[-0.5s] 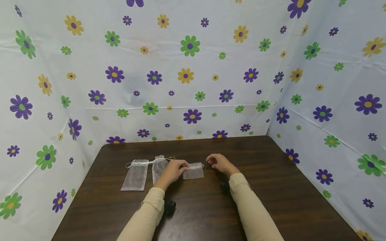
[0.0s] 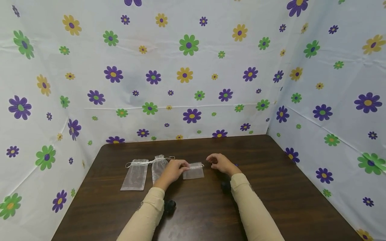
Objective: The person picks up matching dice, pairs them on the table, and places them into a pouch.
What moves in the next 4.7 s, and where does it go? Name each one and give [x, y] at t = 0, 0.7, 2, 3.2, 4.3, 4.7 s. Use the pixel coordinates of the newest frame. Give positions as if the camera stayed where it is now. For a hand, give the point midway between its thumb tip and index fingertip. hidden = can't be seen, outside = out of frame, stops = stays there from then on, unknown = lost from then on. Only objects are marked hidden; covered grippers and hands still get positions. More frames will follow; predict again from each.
red die: hidden [223, 164] [214, 161] [212, 162] [201, 153] [194, 156]
right hand: [210, 165] [224, 168] [214, 164] [210, 167] [198, 155] [191, 158]

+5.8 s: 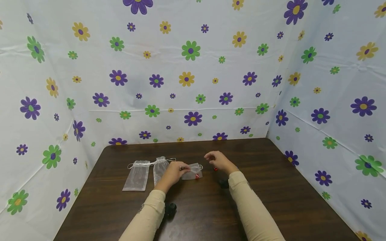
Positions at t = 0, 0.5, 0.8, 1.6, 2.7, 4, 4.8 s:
red die: [215, 169] [215, 168] [214, 168] [209, 163] [192, 162] [192, 175] [190, 181]
left hand: [190, 172] [189, 173] [189, 173] [190, 173] [189, 173] [185, 165] [182, 157]
right hand: [208, 162] [213, 168] [214, 169] [209, 165] [190, 164] [196, 164] [196, 159]

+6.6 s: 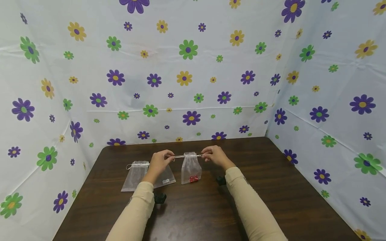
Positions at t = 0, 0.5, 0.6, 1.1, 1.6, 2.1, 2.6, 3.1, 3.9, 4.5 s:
sheer white drawstring pouch: [135, 176] [135, 176] [135, 176] [135, 176] [135, 176] [135, 176] [132, 179] [132, 175] [134, 164] [137, 169]
left hand: [173, 158] [169, 158] [168, 157] [158, 156] [133, 162] [133, 164] [133, 167] [126, 162] [132, 163] [134, 170]
right hand: [202, 156] [200, 157] [200, 158] [198, 156] [190, 159] [184, 161] [182, 163] [177, 165] [149, 162] [146, 171]

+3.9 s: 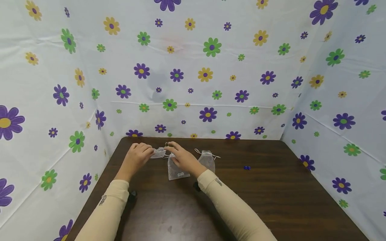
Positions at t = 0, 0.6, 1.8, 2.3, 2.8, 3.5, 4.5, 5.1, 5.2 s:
sheer white drawstring pouch: [157, 153] [159, 158] [154, 167] stops
blue die: [245, 167] [245, 167] [245, 167] [245, 166] [244, 164] [230, 161] [231, 165] stops
left hand: [152, 153] [153, 160] [148, 170] [146, 170] stops
right hand: [167, 154] [164, 162] [213, 153] [240, 164] [245, 167] [230, 164] [241, 160] [250, 168] [248, 168]

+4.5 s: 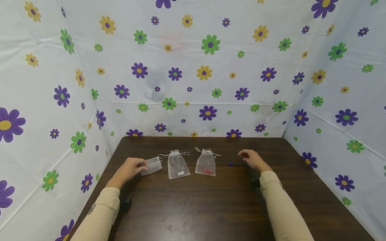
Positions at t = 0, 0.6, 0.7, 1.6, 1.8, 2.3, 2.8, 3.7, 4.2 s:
blue die: hidden [248, 165] [248, 164] [233, 161] [232, 161] [230, 159] [228, 159] [205, 146] [178, 142]
right hand: [242, 159] [250, 167] [249, 166] [233, 164] [232, 164] [227, 163] [226, 162] [203, 148] [174, 143]

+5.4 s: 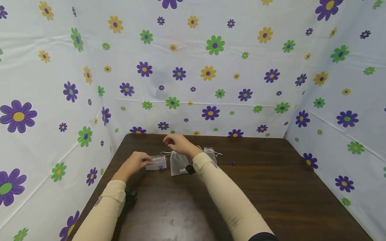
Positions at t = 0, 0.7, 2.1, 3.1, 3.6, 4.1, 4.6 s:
blue die: [233, 163] hidden [231, 159] [182, 142] [159, 145] [156, 167] [154, 162]
left hand: [150, 165] [148, 165] [147, 164] [150, 165] [150, 164] [150, 163] [146, 157]
right hand: [165, 145] [212, 150] [230, 162] [179, 144] [156, 146] [149, 152] [154, 157]

